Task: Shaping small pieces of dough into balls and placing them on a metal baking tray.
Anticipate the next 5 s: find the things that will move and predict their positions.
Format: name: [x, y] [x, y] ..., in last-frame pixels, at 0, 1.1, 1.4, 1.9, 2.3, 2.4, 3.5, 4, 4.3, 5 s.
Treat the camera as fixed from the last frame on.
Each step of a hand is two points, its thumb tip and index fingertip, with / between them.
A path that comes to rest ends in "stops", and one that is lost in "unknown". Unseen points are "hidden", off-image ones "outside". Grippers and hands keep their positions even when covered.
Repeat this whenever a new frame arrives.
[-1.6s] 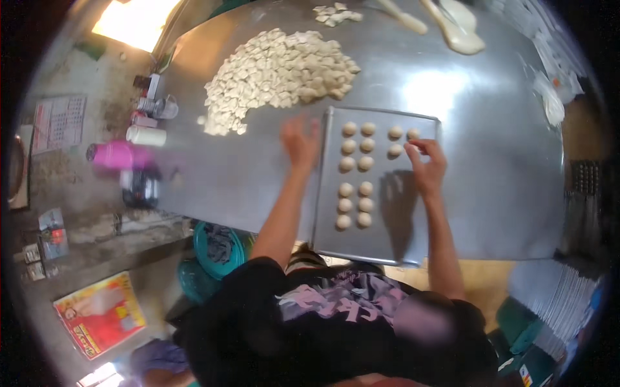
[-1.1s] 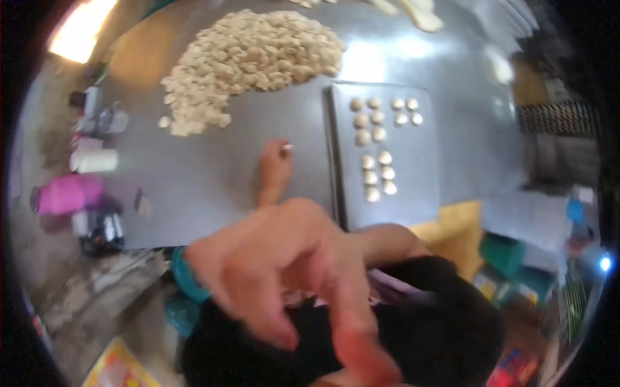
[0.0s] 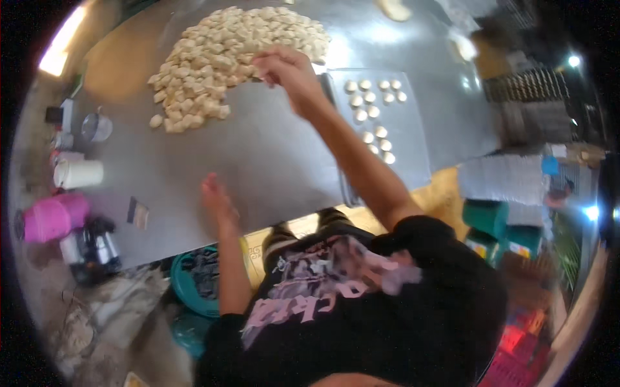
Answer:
small dough ball: hidden hidden hidden hidden [240, 180] [248, 171] [390, 109] stops
small dough ball: hidden hidden hidden hidden [291, 152] [297, 150] [402, 104] stops
left hand: [217, 181]/[214, 175] [233, 175]/[227, 170] [233, 192]/[231, 192] [257, 184]/[254, 180] [243, 179]/[238, 171] [252, 173]/[248, 165] [289, 63]/[283, 62] [249, 176]/[244, 171] [197, 201]/[188, 196] [205, 182]/[202, 180]
right hand: [258, 70]/[252, 65] [264, 149]/[262, 146] [287, 152]/[283, 145] [281, 169]/[278, 161] [290, 153]/[289, 146] [299, 154]/[297, 145] [388, 96]/[391, 96] [271, 64]/[275, 61] [295, 133]/[300, 133] [283, 156]/[280, 149]

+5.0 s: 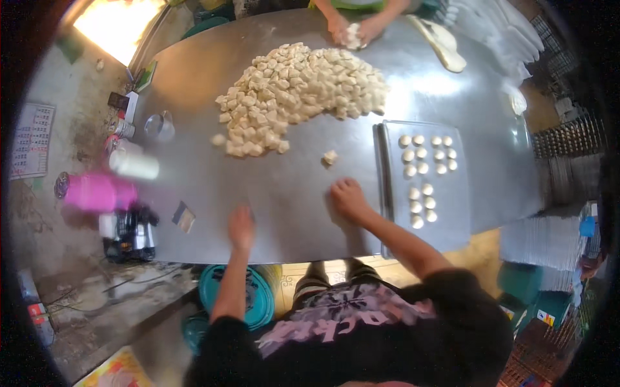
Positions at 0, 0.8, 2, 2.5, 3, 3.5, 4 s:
left hand: [254, 208]/[251, 205] [277, 194]/[266, 183] [320, 162]/[315, 158] [317, 210]/[315, 200] [262, 193]/[261, 188] [265, 204]/[265, 199] [283, 228]/[280, 223]
right hand: [332, 199]/[330, 192] [319, 198]/[318, 193] [414, 178]/[415, 172] [336, 131]/[335, 128] [347, 183]/[348, 178] [343, 197]/[342, 191] [340, 221]/[340, 215]

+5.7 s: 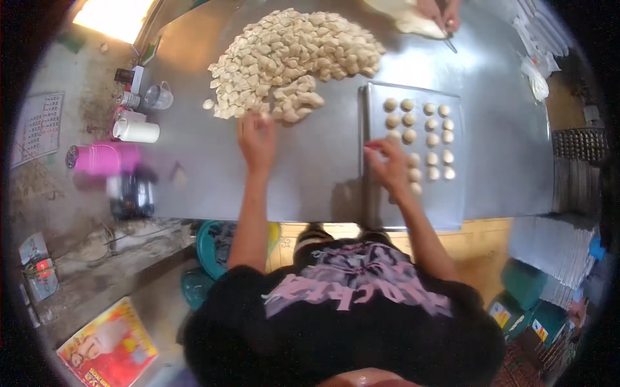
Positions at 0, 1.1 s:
left hand: [274, 120]/[268, 115] [274, 170]/[275, 168]
right hand: [369, 149]/[371, 143] [303, 165]/[304, 159]

